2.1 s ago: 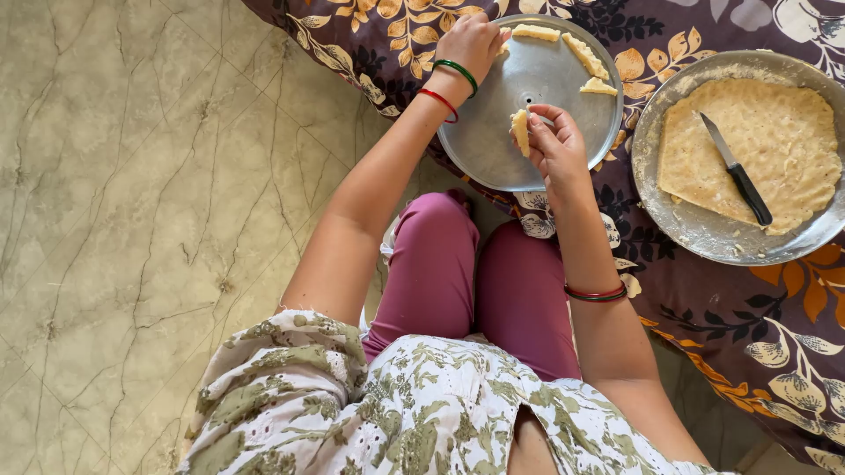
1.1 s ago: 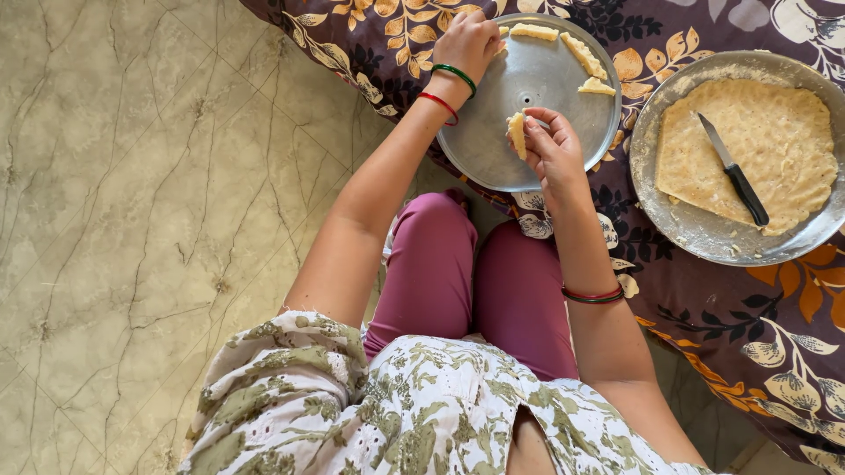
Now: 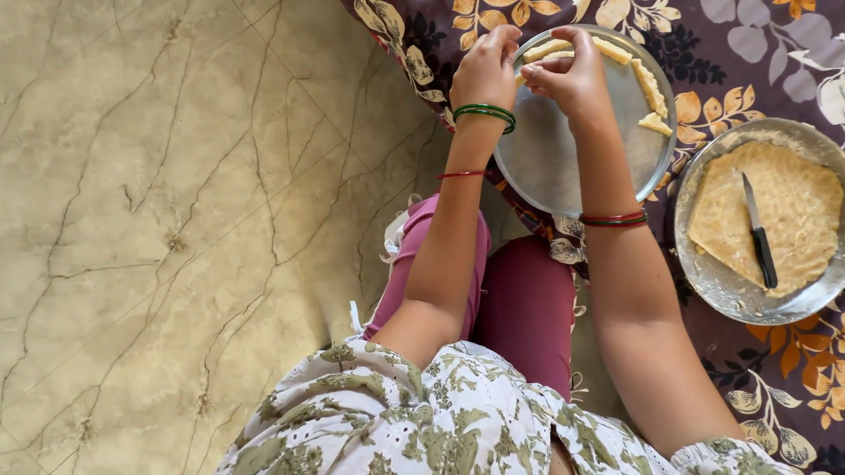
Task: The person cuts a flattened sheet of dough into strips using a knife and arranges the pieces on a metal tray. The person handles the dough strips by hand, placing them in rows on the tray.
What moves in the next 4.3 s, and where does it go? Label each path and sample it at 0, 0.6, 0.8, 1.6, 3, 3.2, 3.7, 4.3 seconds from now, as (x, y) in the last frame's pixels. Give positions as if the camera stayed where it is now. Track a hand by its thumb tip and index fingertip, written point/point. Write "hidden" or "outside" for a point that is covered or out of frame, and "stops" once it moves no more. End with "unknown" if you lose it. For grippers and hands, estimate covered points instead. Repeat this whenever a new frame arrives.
black-handled knife: (759, 231) (759, 231) (759, 231) (759, 231) (759, 231) (759, 231) (759, 231) (728, 287)
floury steel plate with dough sheet: (771, 222) (771, 222) (771, 222) (771, 222) (780, 280) (780, 278) (780, 295) (767, 291)
short thick dough strip: (558, 57) (558, 57) (572, 62) (567, 64) (573, 75) stops
short tapered dough strip: (523, 77) (525, 81) (525, 82) (532, 76) (499, 69) stops
left hand: (509, 50)/(513, 34) (501, 75)/(518, 53) (508, 80)/(524, 59) (525, 84)/(521, 67) (714, 209)/(719, 205) (705, 218)/(725, 217) (695, 223)/(717, 221) (705, 213)/(720, 214)
right hand: (526, 69)/(552, 32) (551, 66)/(554, 39) (547, 84)/(547, 55) (565, 100)/(580, 62) (708, 321)/(721, 323) (706, 336)/(720, 336) (702, 371)/(716, 367) (750, 314)/(775, 316)

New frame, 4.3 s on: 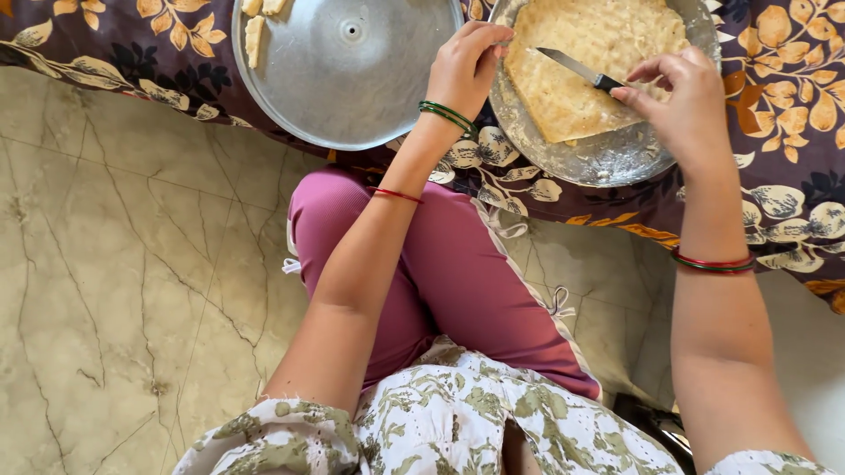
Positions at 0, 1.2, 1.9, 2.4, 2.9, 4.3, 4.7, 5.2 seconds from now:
black-handled knife: (601, 80) (605, 87) (565, 105) (571, 96) (549, 95) (536, 82) stops
left hand: (498, 44)/(509, 35) (501, 48)/(509, 36) (530, 39)/(535, 22) (511, 28)/(508, 13) (488, 48)/(498, 26) (479, 53)/(497, 5) (481, 48)/(500, 6) (495, 56)/(510, 5)
right hand: (616, 100)/(638, 84) (617, 110)/(630, 96) (565, 134)/(574, 122) (579, 122)/(586, 108) (553, 126)/(554, 88) (541, 110)/(542, 73) (537, 114)/(537, 77) (536, 118)/(537, 83)

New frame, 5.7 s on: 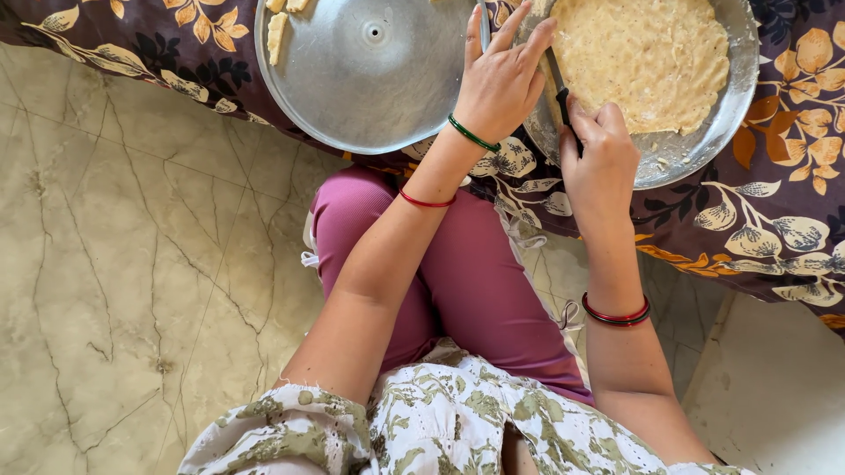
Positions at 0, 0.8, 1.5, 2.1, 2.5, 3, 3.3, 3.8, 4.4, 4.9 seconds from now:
black-handled knife: (561, 95) (562, 109) (573, 127) (578, 140) (583, 149) (591, 163) (595, 174) (584, 107) (564, 92) (567, 97)
left hand: (534, 61)/(549, 17) (525, 62)/(547, 12) (522, 60)/(546, 17) (524, 58)/(548, 16) (526, 57)/(552, 15) (524, 58)/(552, 12) (524, 55)/(545, 4) stops
right hand: (566, 131)/(568, 95) (562, 147)/(566, 112) (574, 165)/(576, 129) (580, 178)/(583, 142) (588, 186)/(591, 152) (594, 200)/(596, 168) (600, 209)/(602, 181) (582, 145)/(595, 109) (565, 125)/(571, 93) (567, 133)/(571, 97)

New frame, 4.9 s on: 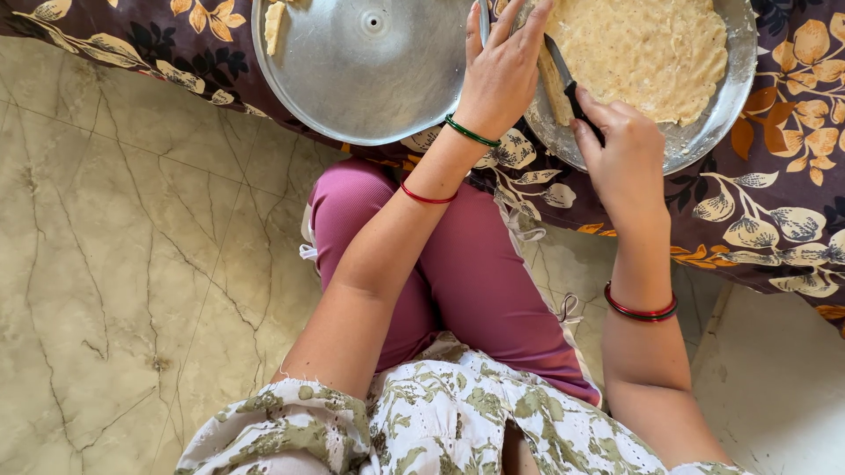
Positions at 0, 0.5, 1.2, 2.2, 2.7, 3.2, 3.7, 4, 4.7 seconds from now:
black-handled knife: (572, 90) (578, 114) (597, 148) (642, 153) (619, 75) (620, 66) stops
long dough strip: (553, 87) (553, 87) (553, 87) (553, 87) (553, 87) (553, 87) (550, 65) (553, 64) (557, 67)
left hand: (525, 48)/outside (525, 48)/outside (522, 53)/outside (518, 58)/(536, 3) (514, 59)/(528, 1) (515, 57)/outside (521, 43)/outside stops
right hand: (573, 125)/(578, 89) (582, 149)/(584, 115) (603, 182)/(605, 152) (655, 193)/(659, 164) (618, 102)/(633, 85) (558, 33)/(538, 21) (552, 40)/(532, 21) (557, 54)/(537, 38) (567, 77)/(546, 59)

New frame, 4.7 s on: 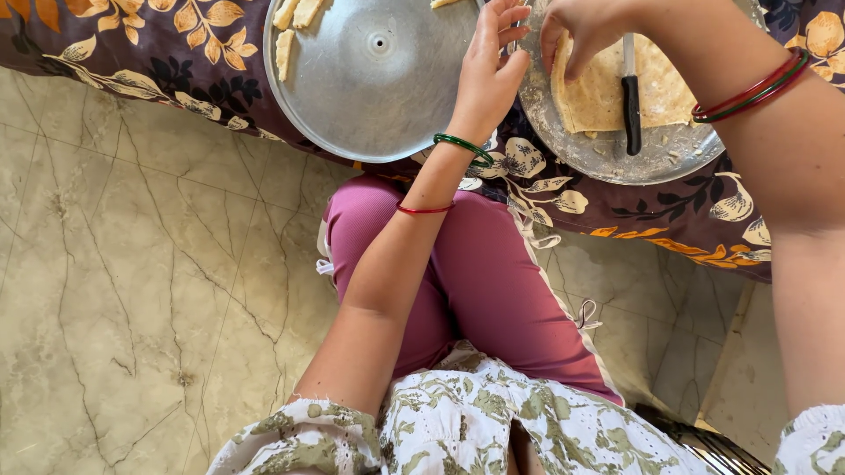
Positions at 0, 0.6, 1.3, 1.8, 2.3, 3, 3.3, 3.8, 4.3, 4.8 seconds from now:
long dough strip: (560, 79) (562, 80) (591, 78) (561, 90) (513, 61) outside (202, 15) (252, 28) (321, 1) (329, 9)
left hand: (519, 51)/outside (521, 52)/outside (535, 26)/(560, 19) (498, 17)/(582, 30) (454, 10)/outside (263, 4)/outside (151, 71)/outside (188, 41)/outside (253, 7)/outside outside
right hand: (570, 85)/(548, 68) (575, 93)/(558, 79) (589, 93)/(580, 77) (569, 105)/(550, 84) (541, 69)/(514, 10) (518, 62)/(524, 0) (435, 52)/(381, 1) (411, 47)/(357, 30) (424, 31)/(402, 4) (405, 35)/(409, 10)

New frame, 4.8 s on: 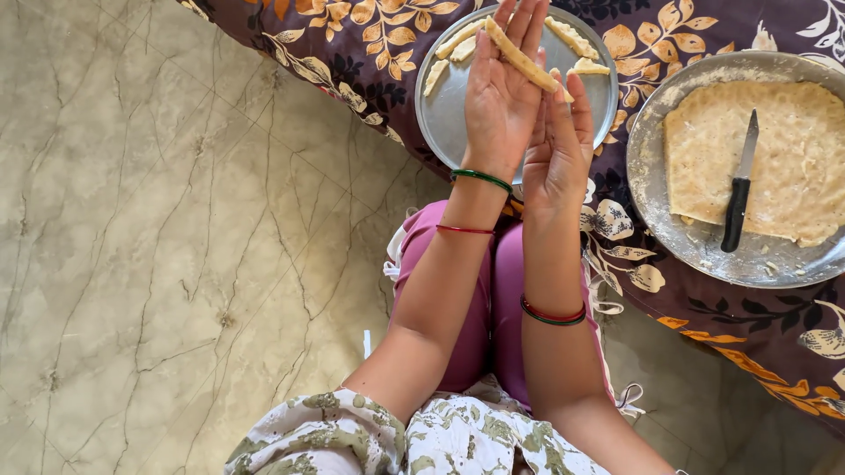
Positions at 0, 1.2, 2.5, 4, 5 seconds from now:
long dough strip: (526, 63) (543, 82) (505, 62) (536, 23) (532, 36)
short slim dough strip: hidden hidden (586, 101) (572, 98) (563, 115)
left hand: (479, 36)/(514, 2) (557, 83)/(540, 59) (520, 62)/(514, 53) (530, 21)/(529, 3) (539, 81)/(540, 72)
right hand: (562, 98)/(572, 79) (570, 97)/(591, 83) (587, 95)/(590, 88) (574, 90)/(581, 80) (591, 106)/(586, 94)

